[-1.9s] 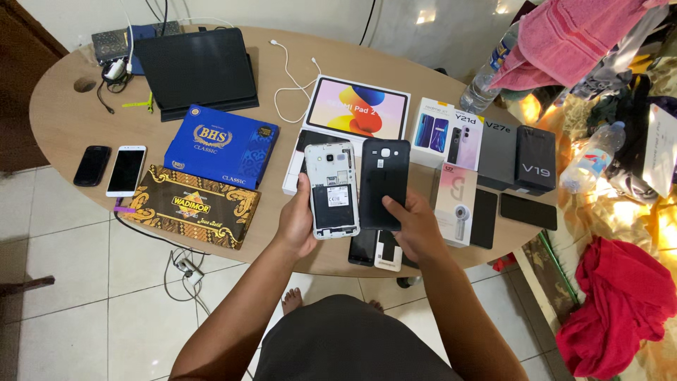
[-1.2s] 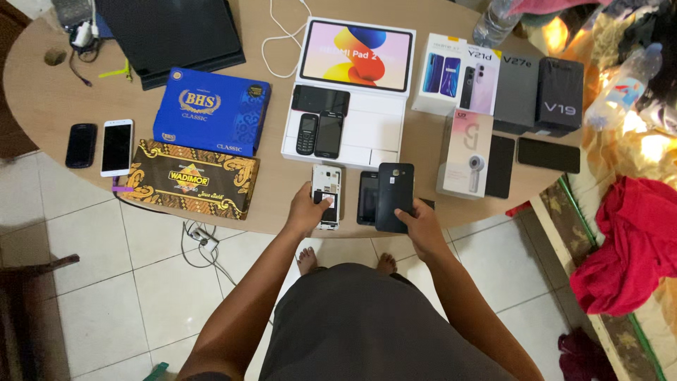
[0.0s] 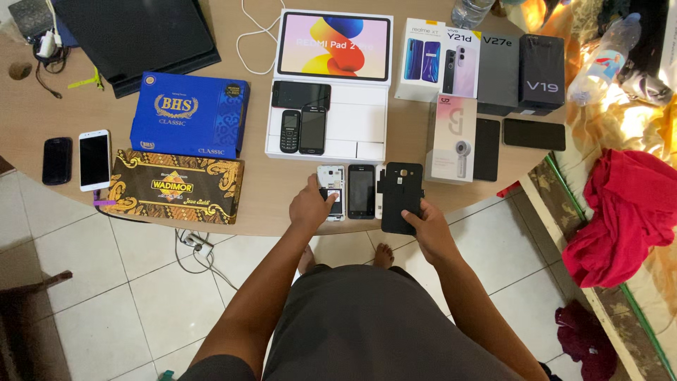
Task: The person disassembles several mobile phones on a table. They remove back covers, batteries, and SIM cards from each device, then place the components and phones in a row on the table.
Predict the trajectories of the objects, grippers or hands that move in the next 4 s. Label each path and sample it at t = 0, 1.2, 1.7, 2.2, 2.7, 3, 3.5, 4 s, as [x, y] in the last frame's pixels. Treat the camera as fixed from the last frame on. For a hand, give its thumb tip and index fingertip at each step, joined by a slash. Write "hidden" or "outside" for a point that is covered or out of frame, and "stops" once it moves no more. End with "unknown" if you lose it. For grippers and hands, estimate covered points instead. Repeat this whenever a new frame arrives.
black phone back cover: [402, 198] [423, 178] [411, 138] [409, 130] [403, 141] stops
left hand: [335, 197]/[314, 178] [404, 210]/[410, 200] [400, 165]/[403, 157] [402, 162]/[400, 159] [391, 173]/[400, 160] [309, 174]/[300, 153] [303, 179]/[295, 152] [311, 160]/[308, 141]
right hand: [405, 211]/[400, 201] [420, 194]/[424, 181] [410, 169]/[410, 153] [403, 172]/[403, 162] [412, 165]/[413, 149] [356, 164]/[358, 147] [323, 133]/[332, 122] [333, 127]/[332, 108]

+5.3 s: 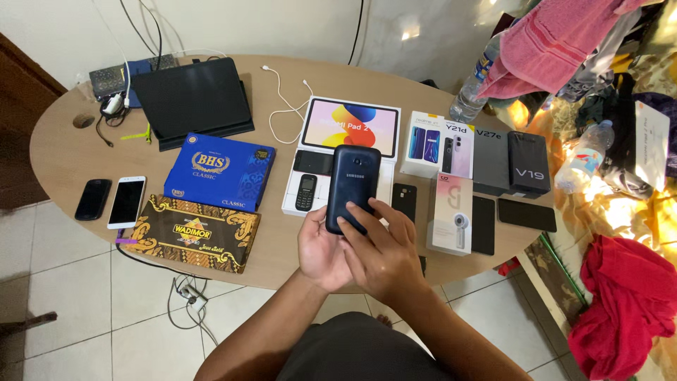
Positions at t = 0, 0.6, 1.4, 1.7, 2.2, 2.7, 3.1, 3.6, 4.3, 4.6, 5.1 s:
dark blue Samsung phone: [353, 190] [354, 206] [340, 234] [341, 228] [349, 225] [347, 236] [340, 241] [341, 224] [356, 215] [369, 214] [347, 237]
left hand: [324, 208]/[359, 200] [368, 240]/[327, 185] [325, 240]/[362, 214] [322, 244]/[355, 211] [338, 213]/[367, 218] [323, 259]/[361, 212] [315, 263]/[358, 214] [327, 210]/[357, 208] [333, 233]/[350, 194] [359, 256]/[358, 208] [339, 223]/[358, 235]
right hand: [344, 245]/[342, 223] [380, 207]/[381, 180] [349, 241]/[370, 208] [344, 241]/[361, 208] [341, 229]/[367, 188] [332, 264]/[361, 221] [324, 274]/[351, 233] [342, 209]/[352, 178] [373, 176]/[361, 169] [376, 176]/[355, 180] [353, 216]/[359, 199]

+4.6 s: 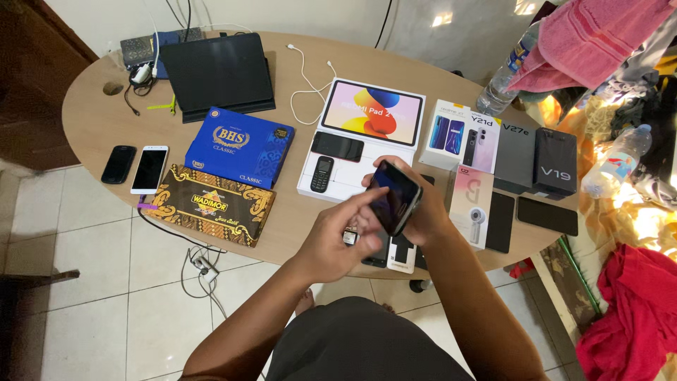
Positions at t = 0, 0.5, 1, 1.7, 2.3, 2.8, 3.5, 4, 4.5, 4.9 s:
dark blue Samsung phone: [394, 198] [367, 222] [379, 239] [381, 218] [370, 213] [334, 206] [315, 218] [319, 222] hidden hidden
dark blue Samsung back cover: hidden hidden hidden hidden [381, 211] [379, 213] [385, 220] [386, 209] [362, 183] [317, 173]
left hand: [380, 240]/[381, 192] [359, 208]/[376, 221] [377, 215]/[387, 239] [377, 203]/[390, 218] [365, 205]/[370, 196] [314, 197]/[345, 194] [316, 223]/[313, 214] [319, 228]/[312, 216] [321, 210]/[319, 188] [297, 211]/[293, 189]
right hand: [403, 162]/[380, 164] [375, 201]/[383, 184] [385, 196]/[388, 196] [389, 173]/[399, 179] [389, 184]/[389, 180] [388, 189]/[385, 179] [394, 204]/[393, 192] [395, 192]/[394, 179] [368, 164]/[366, 150] [320, 176]/[329, 129]

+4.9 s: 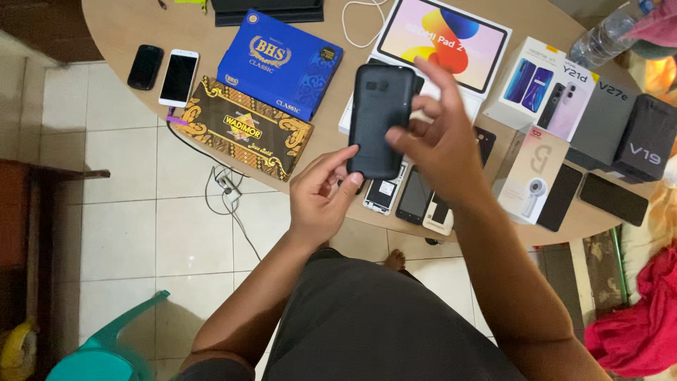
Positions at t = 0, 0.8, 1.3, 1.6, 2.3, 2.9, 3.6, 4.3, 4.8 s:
dark blue Samsung back cover: [381, 121] [334, 154] [348, 154] [354, 152] [341, 157] stops
white tablet box tray: [423, 106] [423, 106] [423, 106] [423, 106] [413, 115] [428, 90] [449, 24] [443, 34] [448, 35]
left hand: [359, 174]/[357, 146] [320, 171]/[322, 157] [345, 153]/[339, 137] [357, 139]/[353, 126] [343, 116]/[348, 105] [348, 103]/[350, 87] [376, 32]/[378, 25] [373, 39]/[374, 24] [390, 72]/[383, 50]
right hand: [396, 135]/[418, 69] [382, 207]/[379, 193] [473, 212]/[473, 194] [480, 198]/[482, 182] [456, 160]/[466, 146] [477, 142]/[488, 118] [493, 68]/[500, 54] [488, 83]/[502, 66] [484, 109]/[504, 94]

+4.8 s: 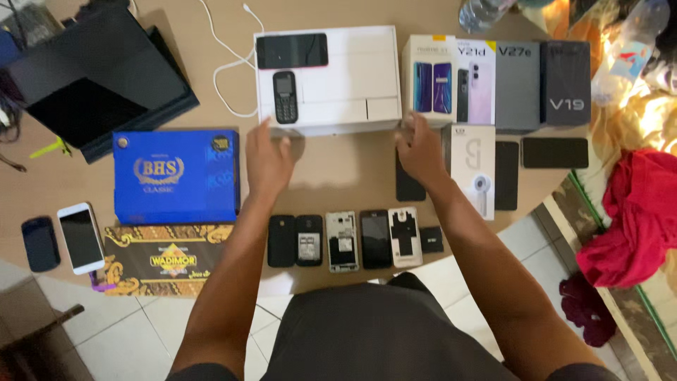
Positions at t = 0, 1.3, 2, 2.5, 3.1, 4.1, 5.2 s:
white phone with open back: [343, 241] [345, 235] [341, 235] [357, 190] [370, 166] [375, 170] [370, 164]
black phone back cover: [409, 180] [409, 180] [409, 180] [409, 180] [404, 167] stops
black smartphone: [376, 239] [376, 239] [376, 239] [376, 239] [376, 239] [372, 232] [362, 229]
left hand: [285, 143]/[268, 122] [359, 261]/[334, 246] [354, 262]/[320, 235] [351, 202]/[342, 199] [366, 176]/[357, 167] [386, 270]/[390, 230] [369, 192]/[371, 175]
right hand: [398, 137]/[411, 113] [426, 241]/[423, 224] [385, 260]/[377, 243] [389, 228]/[387, 205] [406, 192]/[397, 174] [410, 260]/[408, 229] [404, 202]/[403, 183]

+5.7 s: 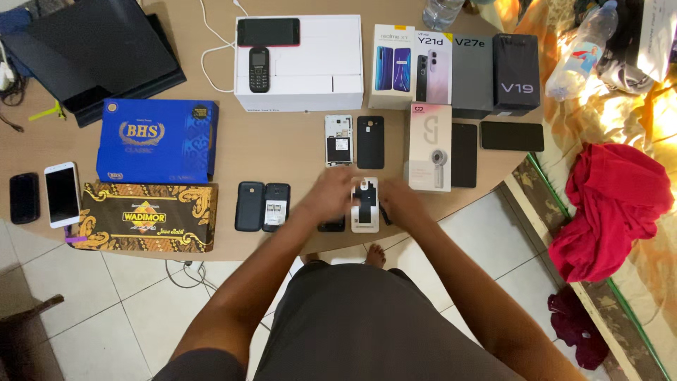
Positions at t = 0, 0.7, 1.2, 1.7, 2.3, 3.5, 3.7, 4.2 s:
dark blue Samsung phone: [276, 206] [276, 206] [276, 206] [276, 206] [275, 206] [310, 149] stops
dark blue Samsung back cover: [250, 205] [250, 205] [250, 205] [250, 205] [250, 205] [282, 145] stops
black phone battery: [386, 212] [386, 206] [395, 199] [388, 201] stops
left hand: [354, 201]/[362, 178] [356, 231]/[363, 209] [337, 238]/[337, 196] [336, 238]/[337, 195] [305, 220]/[295, 194] [309, 165]/[300, 145] stops
right hand: [385, 204]/[384, 195] [391, 218]/[386, 197] [373, 230]/[369, 203] [389, 214]/[384, 195] [366, 226]/[365, 205] [324, 191]/[318, 169] [316, 178]/[309, 160] [320, 176]/[316, 158]

